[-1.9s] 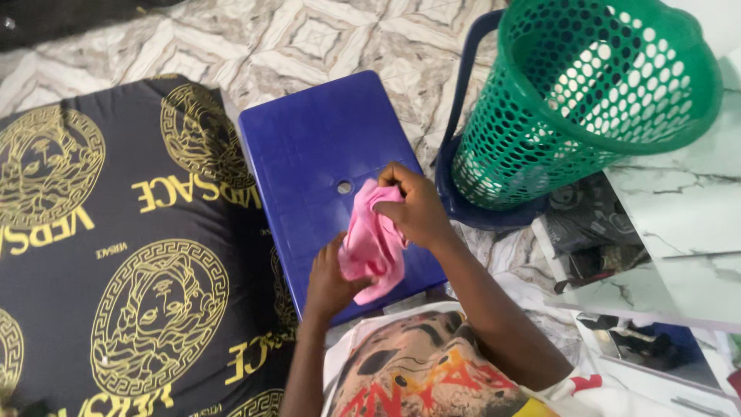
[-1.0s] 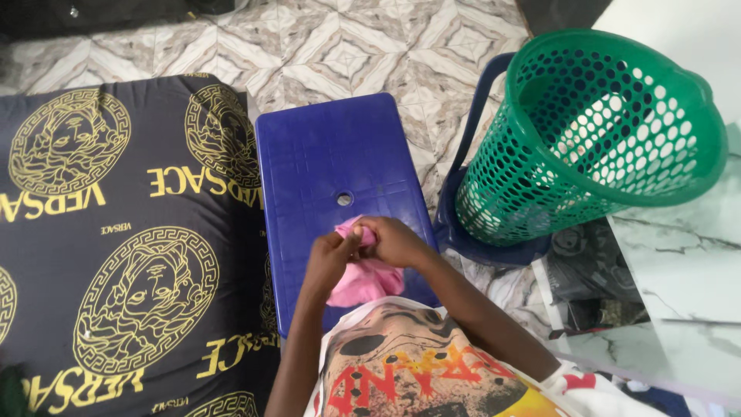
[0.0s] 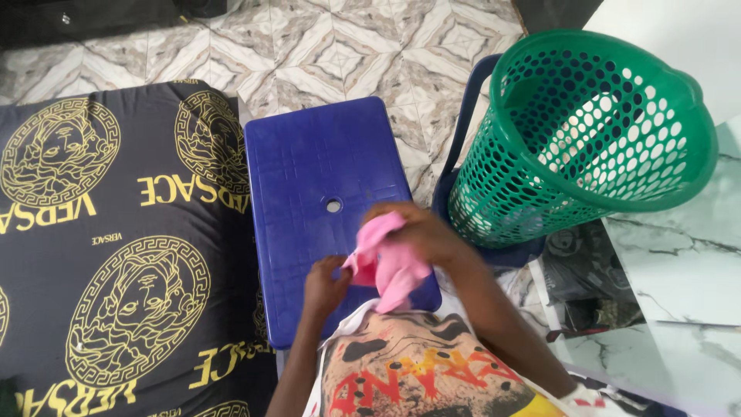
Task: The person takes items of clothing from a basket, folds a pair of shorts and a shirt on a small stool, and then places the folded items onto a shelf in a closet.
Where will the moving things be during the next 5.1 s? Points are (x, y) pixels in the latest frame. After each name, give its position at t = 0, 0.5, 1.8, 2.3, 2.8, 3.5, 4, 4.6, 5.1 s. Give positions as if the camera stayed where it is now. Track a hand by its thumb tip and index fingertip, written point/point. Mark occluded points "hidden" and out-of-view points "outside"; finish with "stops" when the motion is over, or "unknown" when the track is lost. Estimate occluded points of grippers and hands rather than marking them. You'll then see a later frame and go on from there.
pink shirt: (389, 262) (333, 185) (334, 265) (322, 180) (343, 225) (340, 215) (330, 220) (325, 209) (316, 206)
left hand: (347, 267)/(342, 261) (246, 209)/(239, 205) (279, 297)/(287, 300) (219, 182)/(225, 173) (306, 256)/(289, 249) (410, 255)/(404, 245) (335, 260)/(343, 264) (361, 259)/(360, 246) (309, 257)/(292, 250)
right hand: (383, 245)/(371, 237) (422, 186)/(419, 169) (415, 280)/(412, 274) (429, 174)/(424, 162) (413, 274)/(418, 278) (395, 175)/(400, 181) (362, 167)/(367, 161) (350, 235)/(356, 219) (347, 216)/(344, 193)

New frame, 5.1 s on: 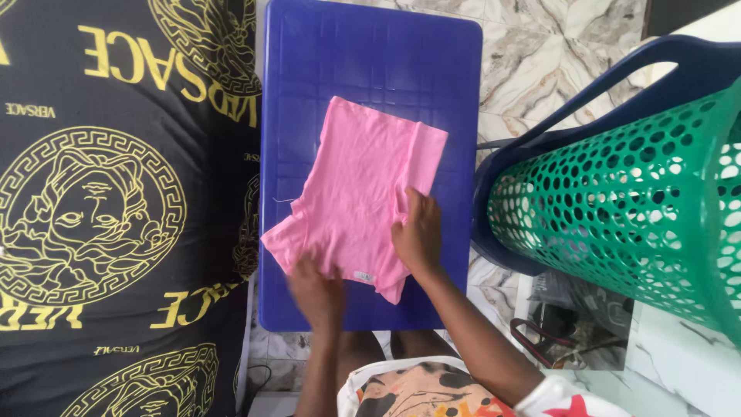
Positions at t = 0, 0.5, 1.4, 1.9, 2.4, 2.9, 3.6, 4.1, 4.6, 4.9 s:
pink shirt: (361, 195) (352, 198) (374, 201) (385, 189) (389, 199) (389, 204) (394, 217) (392, 219) (396, 216) (403, 211)
left hand: (335, 262)/(316, 247) (297, 236)/(288, 228) (358, 267)/(359, 252) (346, 261)/(342, 264) (338, 248)/(330, 232) (387, 121)/(366, 107) (362, 187)/(370, 177) (396, 181)/(403, 151) (382, 159)/(388, 150) (365, 221)/(371, 216)
right hand: (401, 222)/(408, 192) (331, 110)/(318, 111) (391, 147)/(390, 138) (365, 240)/(367, 223) (406, 209)/(413, 190) (438, 141)/(453, 116) (436, 203)/(431, 190) (397, 211)/(409, 174) (430, 179)/(439, 170) (438, 237)/(438, 227)

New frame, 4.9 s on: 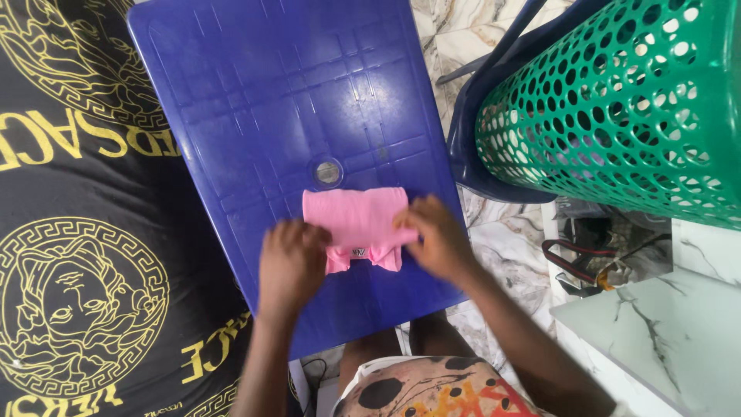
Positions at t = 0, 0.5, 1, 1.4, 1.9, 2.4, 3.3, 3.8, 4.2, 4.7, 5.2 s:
pink shirt: (357, 222) (356, 241) (358, 233) (428, 296) outside outside (365, 302) (344, 296) (352, 270) (329, 168) (344, 210)
left hand: (317, 249)/(322, 241) (312, 261)/(299, 248) (331, 232)/(321, 238) (389, 278)/(401, 268) (575, 391)/(601, 395) (537, 388)/(546, 375) (347, 323)/(364, 324) (329, 331)/(353, 310) (261, 281)/(269, 277) (254, 251)/(267, 246) (448, 303)/(418, 274)
right hand: (406, 237)/(402, 228) (400, 254)/(408, 231) (380, 254)/(387, 229) (461, 341)/(451, 289) outside outside (386, 308)/(386, 285) (371, 307)/(363, 286) (434, 241)/(421, 223) (440, 225)/(435, 206) (431, 203)/(441, 192)

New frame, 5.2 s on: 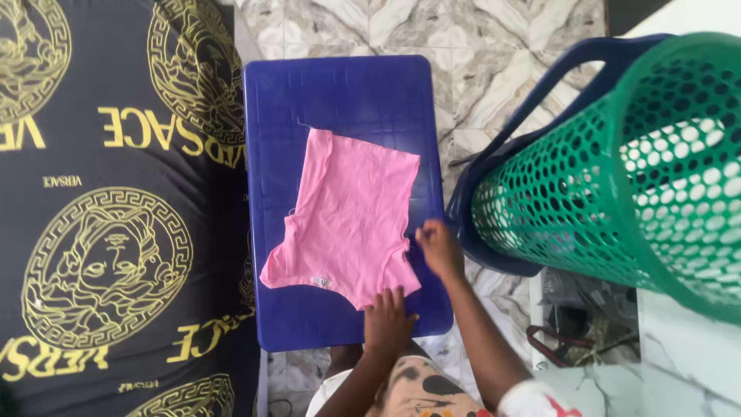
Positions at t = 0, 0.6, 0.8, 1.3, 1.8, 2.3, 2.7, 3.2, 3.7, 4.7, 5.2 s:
pink shirt: (348, 220) (342, 206) (334, 208) (328, 201) (329, 200) (331, 200) (334, 185) (315, 189) (326, 184) (338, 191) (339, 199)
left hand: (416, 315)/(396, 285) (366, 283)/(365, 278) (331, 276)/(331, 274) (336, 268)/(319, 246) (331, 252)/(322, 249) (321, 253)/(309, 248) (293, 266)/(276, 265) (296, 274)/(295, 267) (274, 259)/(256, 253) (329, 133)/(332, 125) (335, 136)/(325, 116)
right hand: (417, 233)/(427, 228) (403, 158)/(407, 156) (382, 149)/(393, 139) (368, 192)/(371, 178) (347, 222)/(346, 207) (346, 243)/(346, 229) (295, 224)/(278, 194) (313, 227)/(306, 227) (301, 212)/(299, 201) (379, 153)/(387, 135) (373, 156)/(382, 136)

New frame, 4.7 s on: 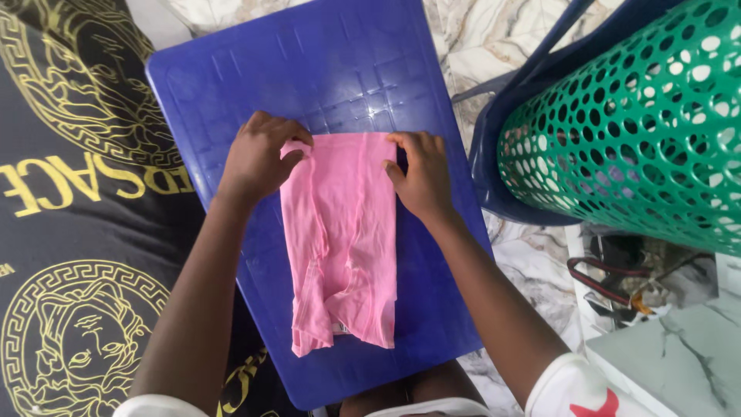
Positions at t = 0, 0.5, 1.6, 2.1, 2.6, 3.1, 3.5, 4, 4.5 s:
pink shirt: (342, 237) (344, 238) (342, 272) (337, 244) (343, 233) (330, 241) (338, 245) (344, 240) (341, 240)
left hand: (304, 155)/(304, 143) (314, 150)/(290, 125) (325, 243)/(317, 237) (290, 145)/(286, 133) (333, 233)/(311, 227) (323, 275)/(321, 267) (288, 206)/(266, 191) (292, 139)/(294, 126) (293, 139)/(298, 123)
right hand: (383, 163)/(390, 137) (374, 162)/(379, 132) (372, 254)/(375, 238) (381, 158)/(379, 138) (341, 168)/(347, 158) (322, 156)/(327, 154) (375, 157)/(395, 125) (369, 156)/(376, 130) (368, 159)/(361, 144)

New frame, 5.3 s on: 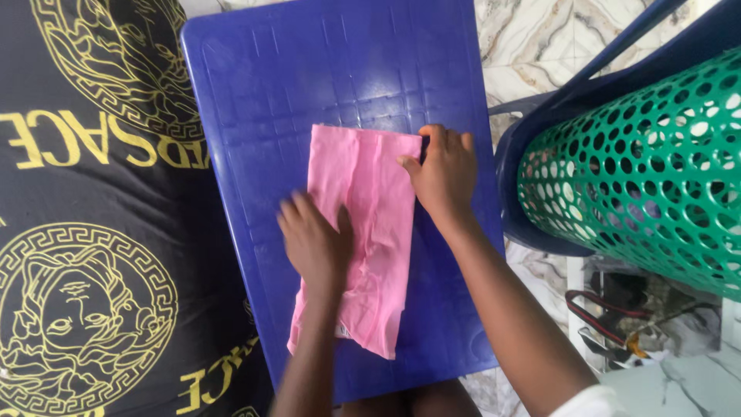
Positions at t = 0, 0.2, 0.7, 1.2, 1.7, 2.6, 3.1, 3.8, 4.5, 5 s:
pink shirt: (365, 237) (361, 244) (358, 270) (355, 272) (359, 260) (364, 260) (361, 293) (374, 305) outside outside
left hand: (340, 210)/(311, 198) (328, 153)/(306, 125) (314, 258)/(322, 247) (293, 246)/(306, 230) (315, 185)/(300, 190) (336, 204)/(332, 191) (313, 334)/(323, 325) (354, 287)/(330, 295) outside outside
right hand: (398, 159)/(420, 135) (402, 160)/(415, 150) (414, 251)/(399, 241) (395, 264)/(395, 244) (409, 191)/(413, 182) (403, 217)/(420, 201) (403, 333)/(390, 326) (389, 324)/(403, 295) outside outside

